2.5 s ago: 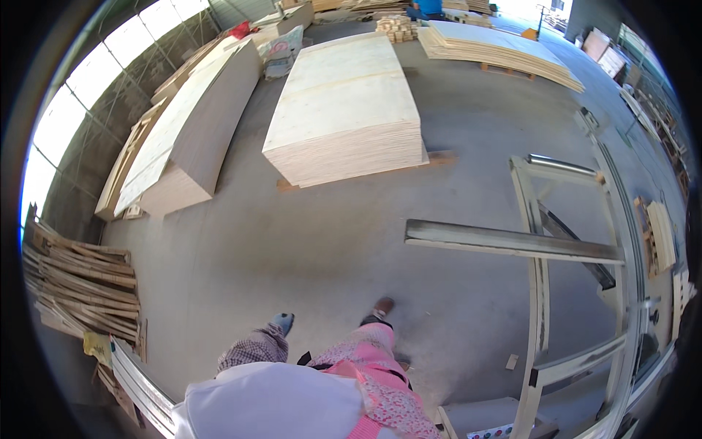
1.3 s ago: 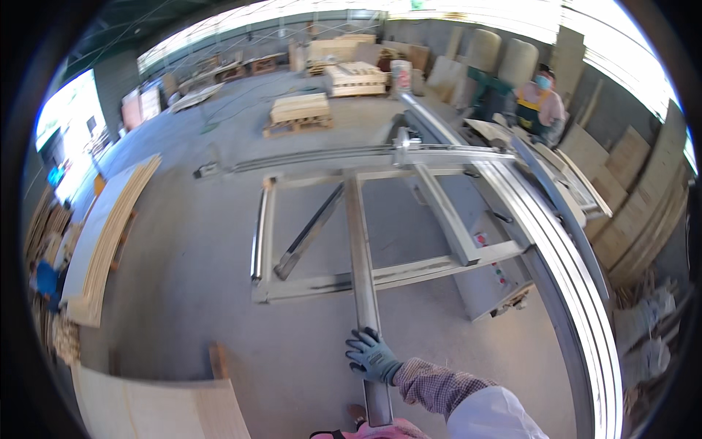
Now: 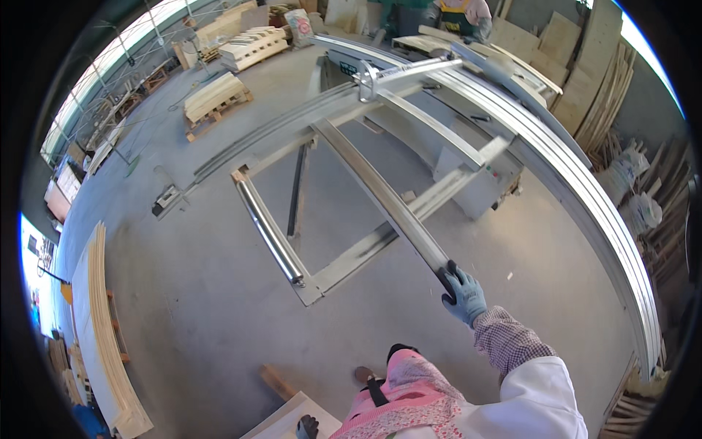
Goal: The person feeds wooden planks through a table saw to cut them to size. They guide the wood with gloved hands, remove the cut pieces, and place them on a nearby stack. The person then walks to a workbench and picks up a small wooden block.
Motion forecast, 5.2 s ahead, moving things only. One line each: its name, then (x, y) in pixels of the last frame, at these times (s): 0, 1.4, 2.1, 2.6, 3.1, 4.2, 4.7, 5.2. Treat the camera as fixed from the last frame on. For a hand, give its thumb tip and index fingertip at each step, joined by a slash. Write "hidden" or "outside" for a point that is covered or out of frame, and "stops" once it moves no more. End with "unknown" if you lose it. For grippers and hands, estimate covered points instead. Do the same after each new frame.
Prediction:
metal sliding table frame of the saw: (384, 170) (391, 170) (357, 190) (346, 202) (362, 197) (402, 150) (395, 150) (385, 155)
left hand: (306, 412)/(309, 416) (419, 260)/(400, 241) (408, 299)/(381, 290) (408, 309)/(379, 304) (412, 297)/(383, 293) (436, 305)/(413, 305) (434, 339)/(427, 342) (413, 348)/(411, 350)
right hand: (447, 298)/(447, 271) (518, 270)/(518, 271) (479, 176)/(477, 183) (479, 176)/(475, 182) (473, 193)/(468, 196) (546, 289)/(548, 274) (550, 285)/(549, 283) (547, 287)/(545, 287)

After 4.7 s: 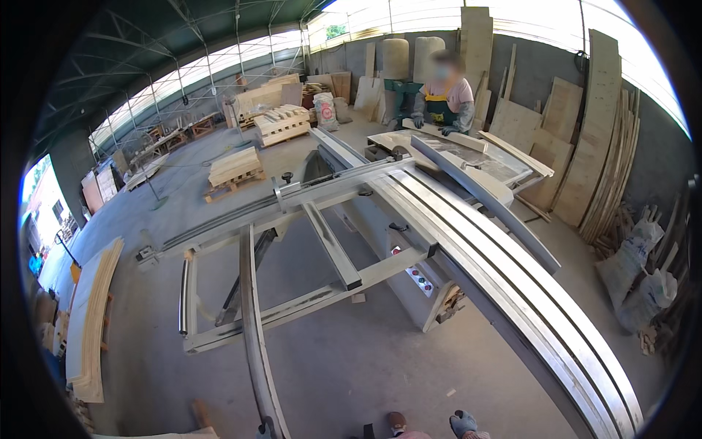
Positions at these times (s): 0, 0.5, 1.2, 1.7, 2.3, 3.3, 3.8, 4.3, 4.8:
metal sliding table frame of the saw: (296, 258) (297, 261) (290, 263) (284, 269) (278, 270) (344, 248) (344, 248) hidden hidden
left hand: (266, 418)/(271, 421) (263, 421)/(267, 423) (311, 414)/(312, 417) (321, 411)/(321, 412) outside outside (144, 379)/(149, 381) (124, 342)/(127, 343) (128, 312)/(129, 315)
right hand: (452, 417)/(458, 414) (453, 418)/(455, 417) (463, 411)/(462, 414) (444, 395)/(445, 394) (335, 381)/(347, 360) (169, 312)/(168, 306) (144, 303)/(146, 294) (166, 276)/(169, 276) (168, 250)/(169, 251)

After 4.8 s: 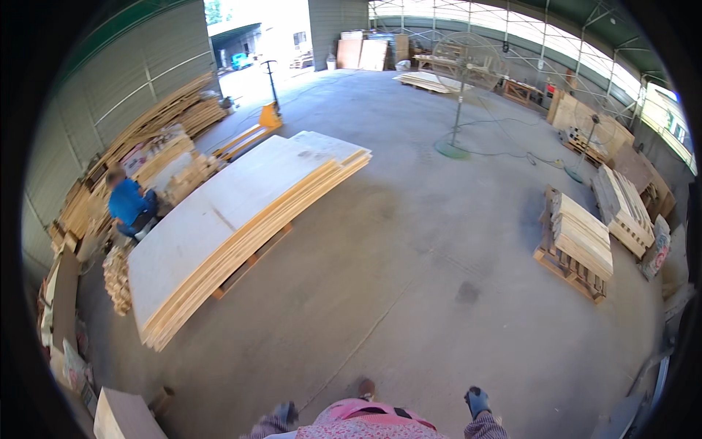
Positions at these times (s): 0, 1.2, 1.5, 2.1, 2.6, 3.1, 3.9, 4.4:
left hand: (301, 406)/(299, 408) (347, 201)/(348, 204) (356, 152)/(357, 156) (359, 157)/(360, 163) (383, 109)/(380, 106) (366, 130)/(363, 134) (404, 97)/(403, 99) (422, 102)/(420, 105)
right hand: (471, 395)/(470, 393) (457, 209)/(463, 208) (444, 186)/(448, 189) (434, 140)/(436, 136) (429, 130)/(431, 132) (416, 97)/(417, 94) (449, 111)/(450, 114) (455, 93)/(455, 95)

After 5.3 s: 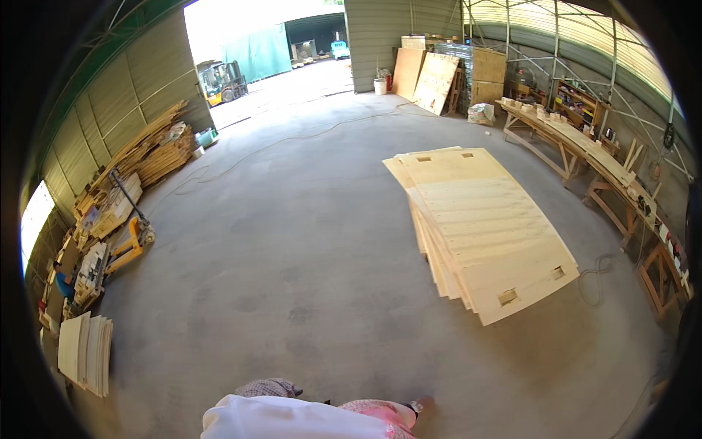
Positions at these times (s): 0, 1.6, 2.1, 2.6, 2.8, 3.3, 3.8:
left hand: (301, 391)/(295, 394) (609, 264)/(608, 266) (596, 293)/(594, 297) (639, 242)/(637, 245) (637, 256)/(634, 260) (640, 263)/(637, 265) (650, 249)/(646, 250)
right hand: (476, 407)/(472, 403) (592, 407)/(588, 405) (653, 319)/(651, 320) (631, 366)/(628, 368) (640, 350)/(638, 351) (670, 284)/(670, 286) (673, 280)/(673, 280)

